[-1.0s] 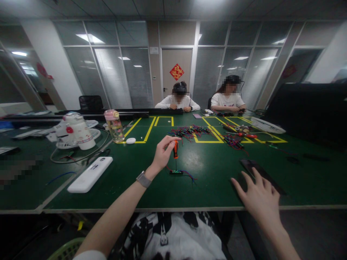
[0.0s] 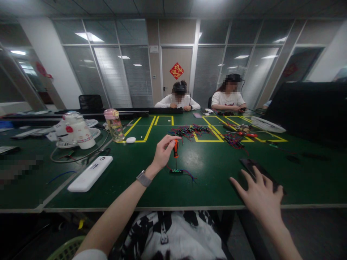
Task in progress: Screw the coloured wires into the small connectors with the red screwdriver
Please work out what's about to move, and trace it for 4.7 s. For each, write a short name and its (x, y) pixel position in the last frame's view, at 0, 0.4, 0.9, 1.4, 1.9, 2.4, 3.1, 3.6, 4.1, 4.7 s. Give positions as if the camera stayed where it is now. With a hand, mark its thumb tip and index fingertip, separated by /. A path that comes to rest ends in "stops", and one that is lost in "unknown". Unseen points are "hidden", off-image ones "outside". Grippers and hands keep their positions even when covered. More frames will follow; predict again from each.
left hand: (175, 141)/(181, 140) (175, 141)/(181, 140) (176, 141)/(182, 138) (179, 143)/(183, 140) (176, 141)/(181, 135) (177, 138)/(181, 136) (175, 146)/(175, 134) stops
right hand: (235, 178)/(243, 171) (237, 177)/(243, 169) (201, 179)/(198, 165) (176, 175)/(173, 171) (176, 175)/(177, 172) (175, 175)/(177, 173) (175, 176)/(173, 171) (177, 174)/(177, 171) stops

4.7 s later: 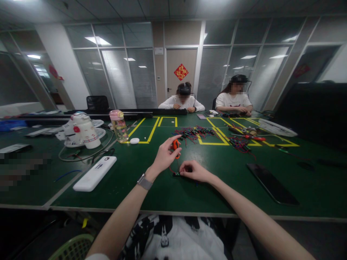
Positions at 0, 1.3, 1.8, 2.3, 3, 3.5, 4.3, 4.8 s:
red screwdriver: (177, 152) (177, 152) (178, 153) (180, 154) (183, 154) (182, 155) (177, 155) (179, 155)
left hand: (181, 149)/(182, 136) (181, 149)/(182, 136) (182, 150)/(183, 137) (184, 152)/(186, 140) (189, 154)/(193, 142) (184, 145)/(189, 140) (179, 144)/(182, 141) (181, 145)/(183, 142)

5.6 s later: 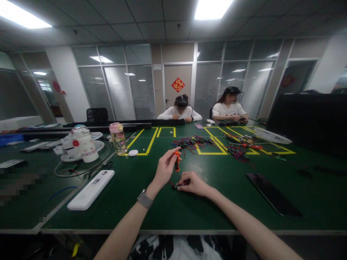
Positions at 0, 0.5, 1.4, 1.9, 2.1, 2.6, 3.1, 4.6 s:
left hand: (177, 156)/(181, 148) (179, 158)/(180, 152) (180, 158)/(182, 150) (180, 159)/(180, 147) (182, 162)/(182, 151) (184, 163)/(184, 151) (183, 162)/(184, 152) (179, 157)/(183, 152)

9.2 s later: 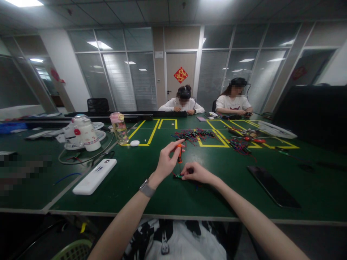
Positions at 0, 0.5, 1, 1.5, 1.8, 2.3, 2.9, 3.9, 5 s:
left hand: (181, 148)/(185, 141) (180, 147)/(185, 140) (183, 150)/(186, 141) (185, 152)/(185, 140) (184, 152)/(185, 142) (187, 155)/(189, 145) (181, 149)/(184, 144) stops

